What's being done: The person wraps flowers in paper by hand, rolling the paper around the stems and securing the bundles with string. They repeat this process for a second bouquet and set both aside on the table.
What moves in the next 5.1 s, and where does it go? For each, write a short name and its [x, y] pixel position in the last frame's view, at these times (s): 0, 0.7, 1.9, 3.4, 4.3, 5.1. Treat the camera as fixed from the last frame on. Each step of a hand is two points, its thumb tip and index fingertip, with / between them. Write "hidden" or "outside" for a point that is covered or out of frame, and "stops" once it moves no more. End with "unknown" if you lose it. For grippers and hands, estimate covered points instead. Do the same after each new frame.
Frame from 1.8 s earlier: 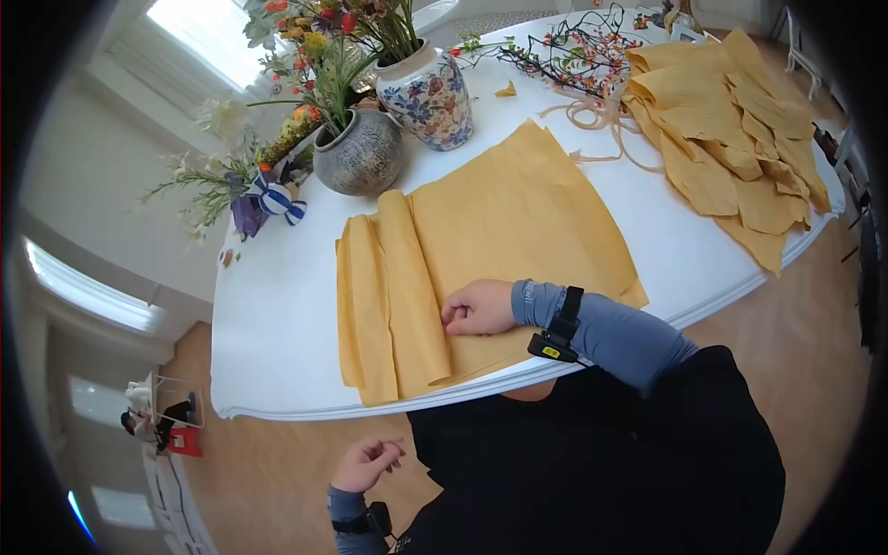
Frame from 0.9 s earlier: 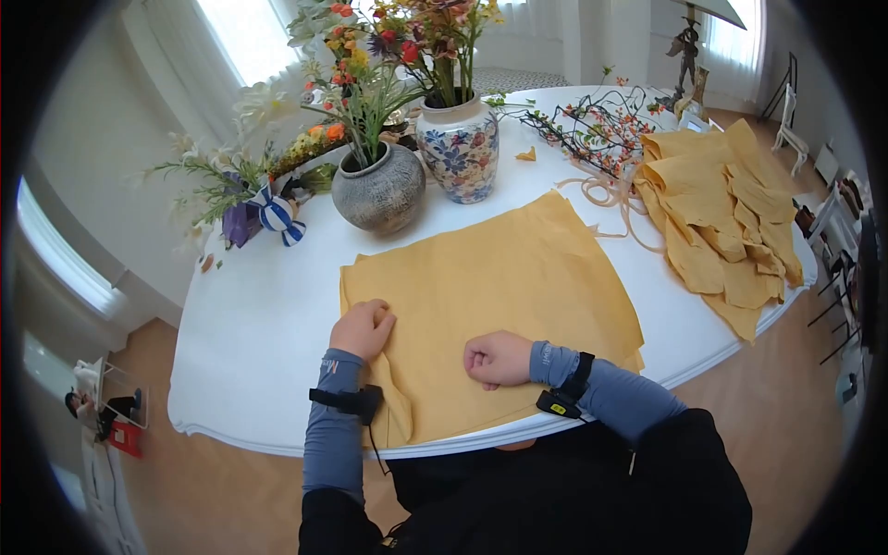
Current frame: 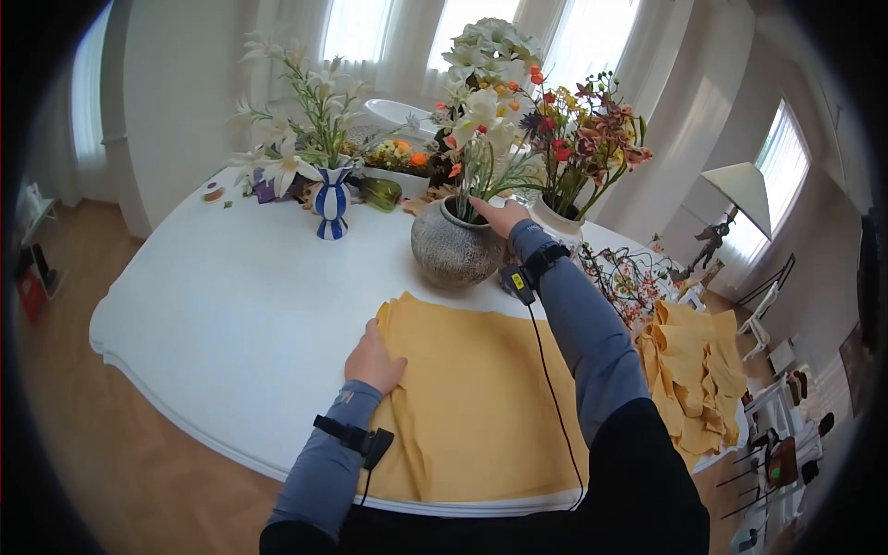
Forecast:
bunch of white and orange flowers: [477, 160] [470, 150] [496, 122] [550, 45] [640, 160] [448, 360]
yellow wrapping paper sheet: [486, 395] [479, 394] [480, 395] [491, 404] [498, 406] [511, 392]
left hand: [401, 360]/[370, 320] [404, 362]/[376, 323] [405, 361]/[379, 324] [403, 358]/[389, 354] [391, 350]/[382, 344] [371, 406]/[363, 394]
right hand: [469, 204]/[503, 211] [458, 188]/[478, 184] [476, 153]/[483, 148] [546, 18]/[539, 34] [645, 189]/[620, 197] [470, 417]/[479, 372]

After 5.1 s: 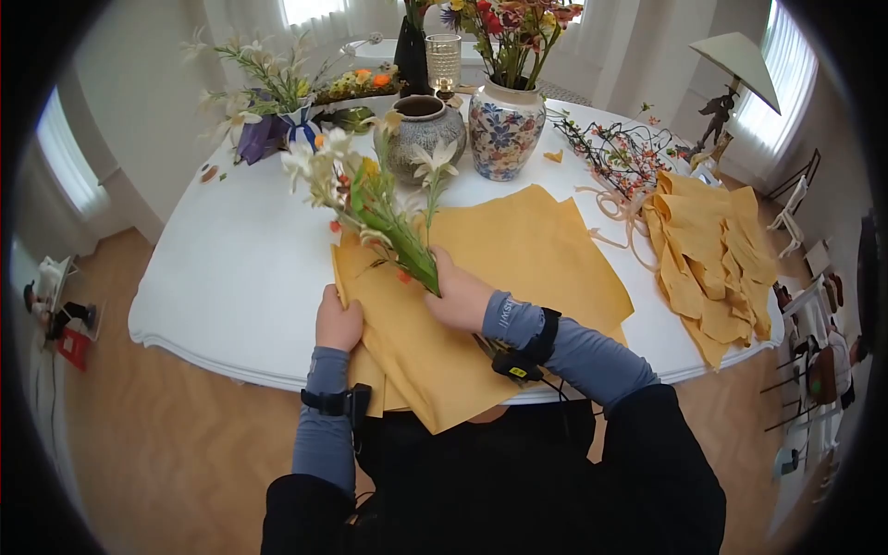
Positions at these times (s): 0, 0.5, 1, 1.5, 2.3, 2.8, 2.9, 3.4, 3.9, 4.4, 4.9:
bunch of white and orange flowers: [400, 239] [396, 270] [401, 257] [389, 272] [394, 292] [381, 283] [380, 280] [385, 284] [395, 283] [397, 268] [402, 202]
yellow wrapping paper sheet: [493, 271] [482, 276] [481, 281] [467, 276] [468, 286] [461, 284] [461, 280] [470, 276] [482, 281] [495, 270] [500, 263]
left hand: [352, 301]/[346, 293] [363, 308]/[349, 291] [338, 312]/[332, 299] [360, 330]/[340, 306] [354, 329]/[338, 310] [381, 323]/[377, 311] [378, 319]/[373, 307] [350, 333]/[320, 310] [342, 311]/[344, 294] [372, 280]/[373, 254] [436, 273]/[410, 239]
right hand: [427, 290]/[435, 246] [411, 317]/[426, 265] [415, 282]/[421, 265] [388, 306]/[417, 269] [424, 334]/[428, 307] [413, 342]/[414, 323] [403, 328]/[411, 316] [397, 334]/[412, 305] [405, 326]/[414, 305] [410, 295]/[415, 294] [420, 294]/[415, 288]

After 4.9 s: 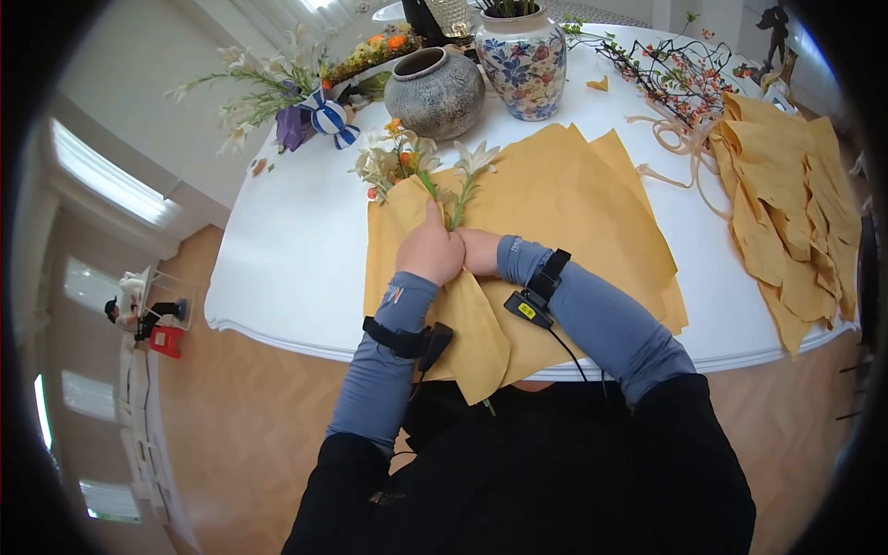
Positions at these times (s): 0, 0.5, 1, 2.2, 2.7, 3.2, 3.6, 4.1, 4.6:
bunch of white and orange flowers: [409, 166] [403, 165] [408, 162] [411, 161] [390, 170] [380, 164] [364, 148] [342, 151] [329, 155]
yellow wrapping paper sheet: [527, 218] [520, 222] [502, 223] [481, 253] [466, 236] [458, 252] [449, 235] [445, 232] [435, 241]
left hand: [450, 237]/[425, 203] [467, 224]/[433, 200] [427, 293]/[405, 265] [445, 219]/[425, 212] [437, 217]/[408, 211] [418, 192]/[441, 191] [392, 192]/[424, 179] [369, 195]/[410, 172] [338, 228]/[390, 183]
right hand: [445, 258]/[443, 252] [467, 274]/[489, 284] [476, 275]/[499, 277] [492, 276]/[509, 268] [443, 306]/[467, 259] [453, 279]/[453, 251] [469, 267]/[450, 243] [490, 272]/[455, 249] [473, 278]/[431, 273]

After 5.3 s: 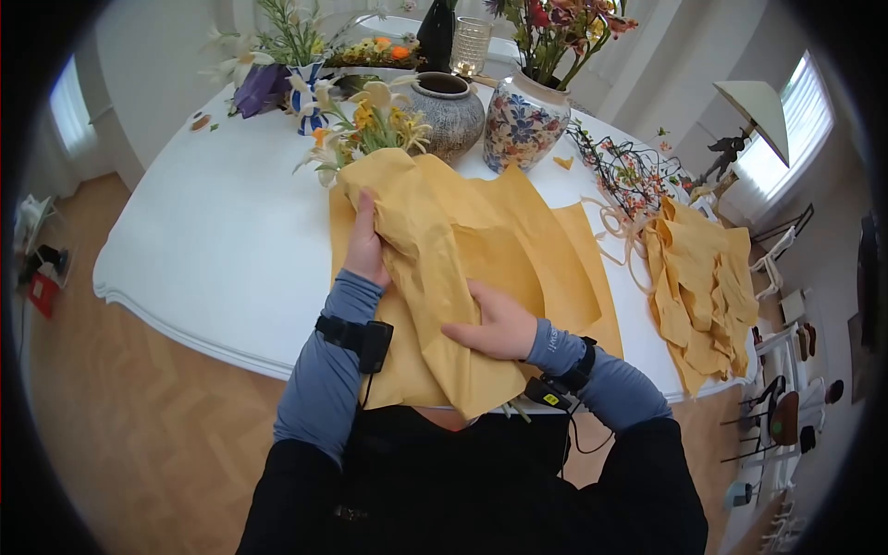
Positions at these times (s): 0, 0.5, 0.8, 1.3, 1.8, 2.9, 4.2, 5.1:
bunch of white and orange flowers: [369, 132] [337, 101] [381, 72] [344, 113] [351, 109] [345, 116] [348, 137] [358, 146]
yellow wrapping paper sheet: [437, 264] [421, 258] [443, 247] [425, 252] [427, 251] [427, 253] [432, 261] [444, 275]
left hand: [362, 190]/[399, 182] [341, 206]/[391, 188] [377, 197]/[410, 190] [367, 207]/[401, 199] [366, 218]/[411, 201] [400, 207]/[404, 194] [362, 192]/[391, 179] [403, 214]/[419, 209]
right hand: [448, 329]/[452, 277] [461, 331]/[436, 286] [471, 333]/[448, 264] [441, 320]/[423, 279] [459, 281]/[426, 287] [445, 310]/[457, 240] [466, 313]/[449, 268] [608, 227]/[608, 224]

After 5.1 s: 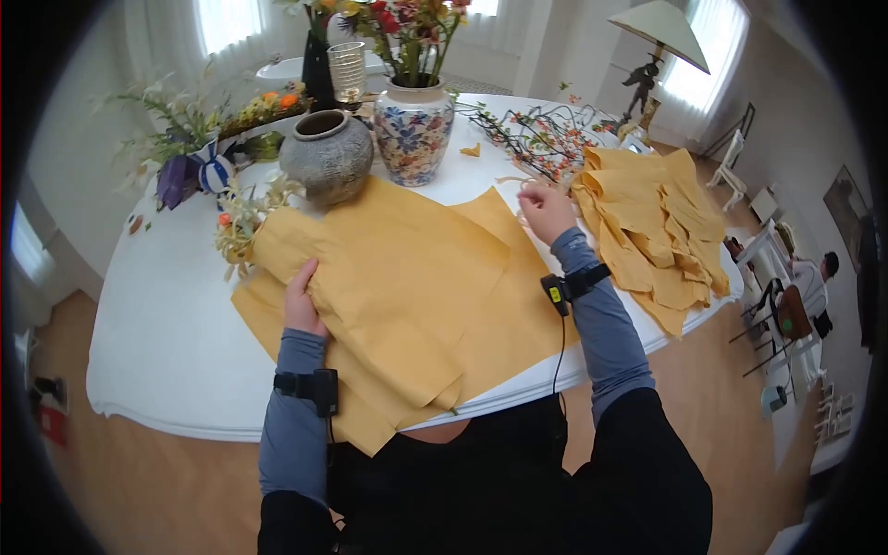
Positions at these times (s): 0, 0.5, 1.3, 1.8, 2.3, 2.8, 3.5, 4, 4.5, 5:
bunch of white and orange flowers: [253, 215] [252, 212] [260, 203] [275, 208] [290, 209] [273, 219] [265, 227] stops
yellow wrapping paper sheet: [368, 305] [363, 299] [361, 299] [374, 303] [384, 304] [373, 302] [374, 314] [370, 326] stops
tan paper string: [524, 185] [533, 188] [465, 240] [487, 238] [493, 234] [396, 261] [394, 262] [336, 339] [328, 304] [323, 282]
left hand: [311, 263]/[326, 252] [312, 262]/[328, 251] [318, 263]/[335, 256] [334, 266]/[348, 263] [342, 266]/[350, 263] [331, 265]/[340, 265] [327, 294]/[294, 317] [309, 339]/[302, 335] [319, 270]/[323, 257] [312, 295]/[315, 297]
right hand: [519, 202]/[521, 199] [547, 199]/[551, 199] [356, 278]/[356, 270] [363, 284]/[359, 272] [380, 269]/[385, 262] [394, 260]/[396, 256] [416, 222]/[399, 234] [371, 243]/[362, 252] [342, 313]/[331, 316] [330, 283]/[334, 295]

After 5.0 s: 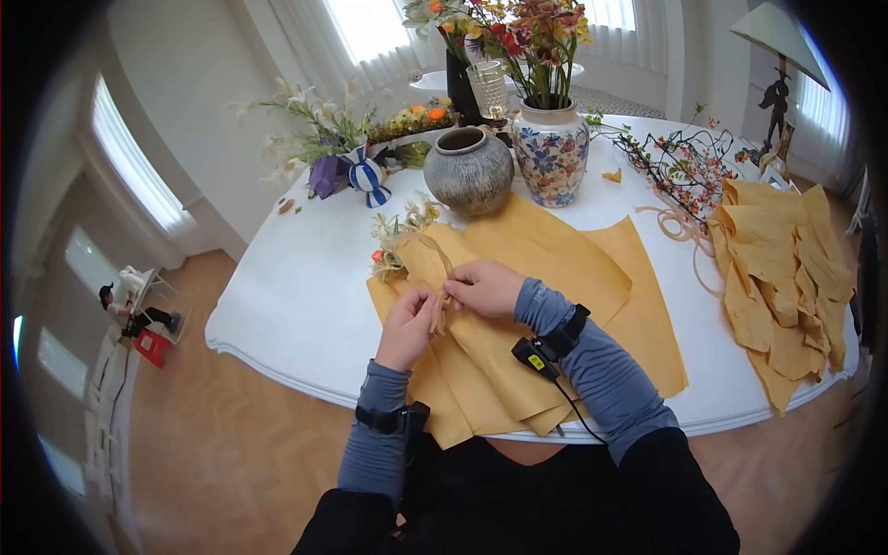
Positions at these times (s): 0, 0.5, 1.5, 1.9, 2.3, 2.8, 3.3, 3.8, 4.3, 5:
tan paper string: [443, 284] [451, 290] [449, 289] [460, 310] [458, 320] [454, 321] [457, 325] [462, 312] [479, 314] [464, 319]
left hand: [430, 294]/[434, 296] [444, 297]/[448, 298] [431, 292]/[435, 284] [406, 304]/[400, 290] [416, 321]/[413, 308] [446, 329]/[427, 306] [457, 343]/[444, 332] [455, 326]/[444, 313] [469, 330]/[450, 317] [457, 331]/[440, 343]
right hand: [447, 287]/[451, 298] [451, 291]/[453, 295] [456, 290]/[460, 301] [485, 272]/[493, 287] [487, 265]/[494, 280] [465, 308]/[466, 307] [477, 311]/[476, 315] [465, 299]/[463, 311] [479, 291]/[490, 308] [464, 301]/[476, 311]

